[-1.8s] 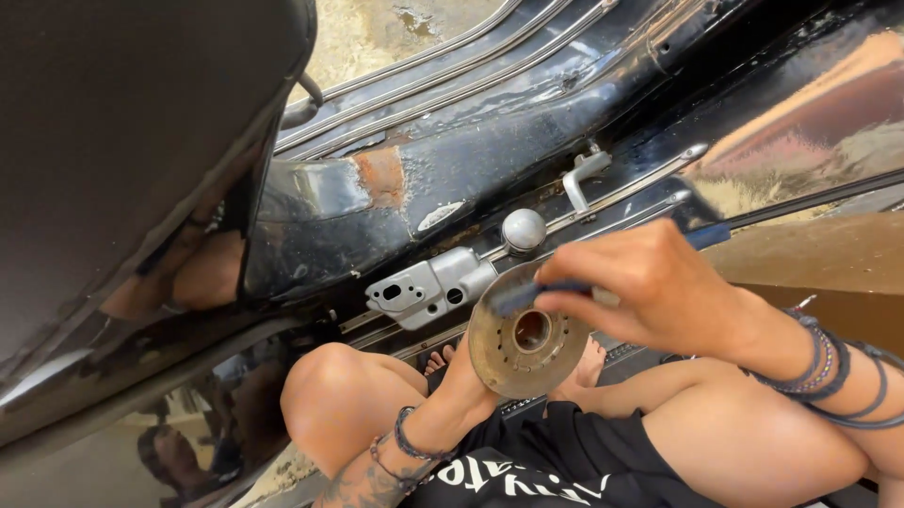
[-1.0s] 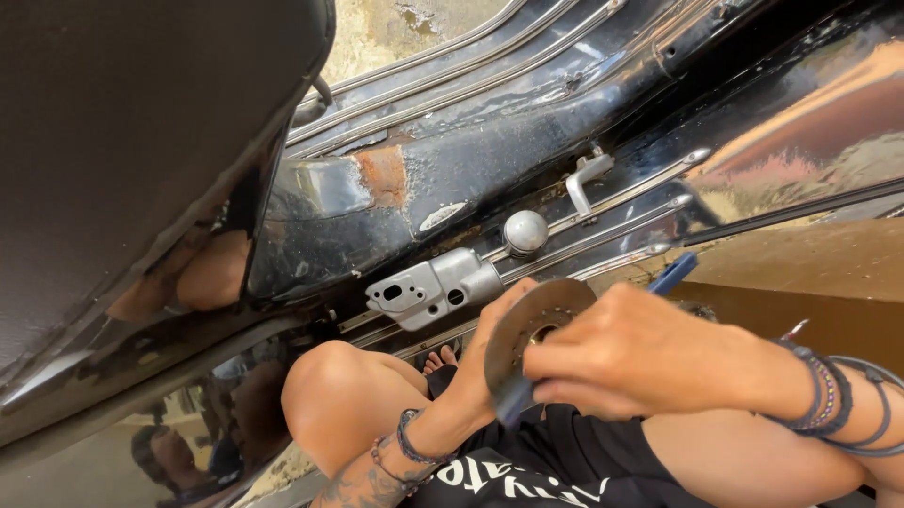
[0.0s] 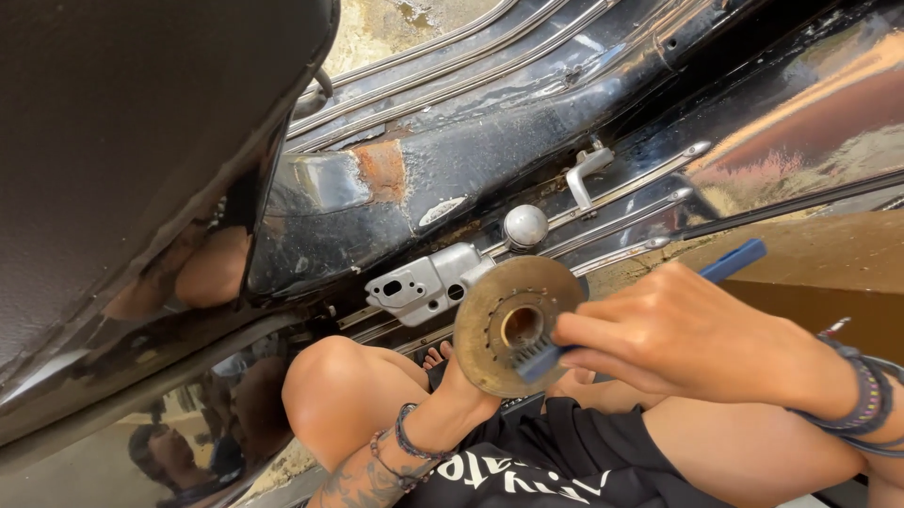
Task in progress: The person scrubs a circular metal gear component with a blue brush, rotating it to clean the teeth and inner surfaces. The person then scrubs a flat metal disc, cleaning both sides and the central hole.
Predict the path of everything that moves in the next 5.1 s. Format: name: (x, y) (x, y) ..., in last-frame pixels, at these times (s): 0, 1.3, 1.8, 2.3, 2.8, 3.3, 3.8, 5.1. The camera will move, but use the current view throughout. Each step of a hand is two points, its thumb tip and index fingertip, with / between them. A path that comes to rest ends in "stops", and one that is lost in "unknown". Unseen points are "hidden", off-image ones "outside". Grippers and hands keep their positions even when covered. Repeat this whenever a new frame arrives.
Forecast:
round metal gear disc: (523, 327) (527, 322) (473, 311) (482, 314) (471, 316) (472, 319) (482, 327) (470, 350)
blue brush: (638, 310) (702, 271) (618, 280) (608, 302) (608, 337) (616, 325) (647, 289) (650, 299)
left hand: (515, 290)/(519, 296) (503, 297)/(530, 305) (453, 289)/(487, 290) (440, 287)/(478, 283) (425, 289)/(465, 279) (411, 297)/(457, 282) (422, 301)/(468, 288) (405, 332)/(454, 318)
right hand: (563, 354)/(587, 347) (602, 298)/(624, 284) (536, 322)/(561, 302) (530, 337)/(546, 313) (535, 378)/(550, 346) (541, 360)/(562, 333) (552, 330)/(583, 303) (625, 320)/(619, 305)

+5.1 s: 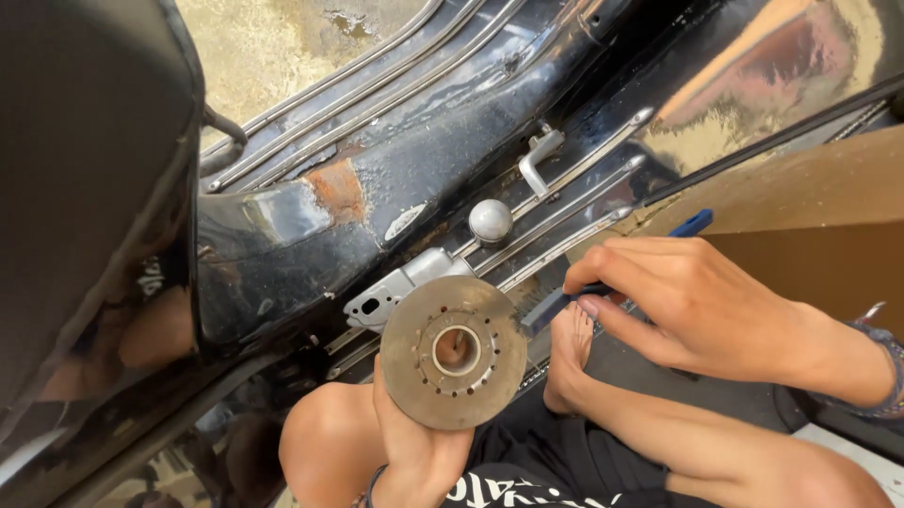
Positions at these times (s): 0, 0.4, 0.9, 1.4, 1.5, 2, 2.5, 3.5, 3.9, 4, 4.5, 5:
round metal gear disc: (455, 351) (496, 420) (606, 456) (507, 414) (508, 404) (497, 350) (547, 350) (561, 325) (563, 324) (561, 325) (589, 344) (611, 341)
blue brush: (607, 277) (643, 413) outside outside (703, 506) (613, 457) (590, 425) (608, 377) (616, 353) (599, 369) (626, 361) (638, 370)
left hand: (386, 347)/(434, 323) (437, 398)/(475, 379) (523, 437)/(574, 427) (474, 414)/(518, 403) (462, 394)/(485, 386) (474, 344)/(492, 335) (520, 339)/(532, 329) (540, 315)/(550, 302) (543, 318)/(546, 296) (544, 319)/(546, 293) (559, 357)/(561, 313) (417, 361)/(456, 355)
right hand: (587, 301)/(580, 287) (665, 429)/(621, 442) outside outside/(736, 496) outside/(713, 483) (626, 465)/(611, 423) (596, 439)/(586, 418) (604, 373)/(603, 368) (610, 354)/(605, 349) (593, 366)/(589, 360) (621, 340)/(611, 353) (641, 344)/(624, 335)

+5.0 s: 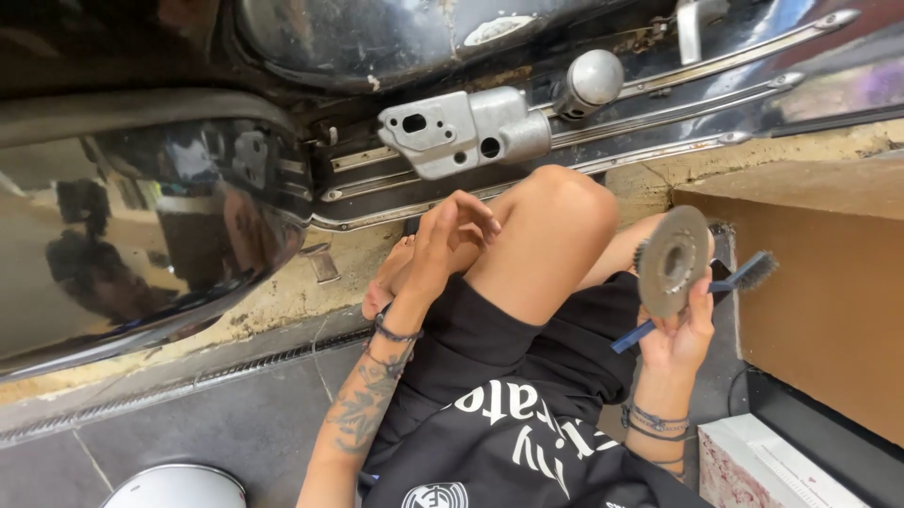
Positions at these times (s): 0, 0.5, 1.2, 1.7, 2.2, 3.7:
round metal gear disc: (674, 262) (562, 237) (563, 226) (564, 230) (565, 235) (572, 222)
blue brush: (692, 301) (628, 272) (615, 293) (649, 270) (624, 309) (721, 290)
left hand: (456, 204)/(497, 217) (571, 179)/(626, 157) (543, 188)/(608, 176) (537, 225)/(597, 173) (544, 237)/(600, 178) (507, 217)/(607, 170)
right hand: (709, 275)/(696, 259) (617, 255)/(625, 238) (606, 284)/(603, 273) (624, 262)/(616, 250) (600, 288)/(595, 281) (707, 293)/(746, 289)

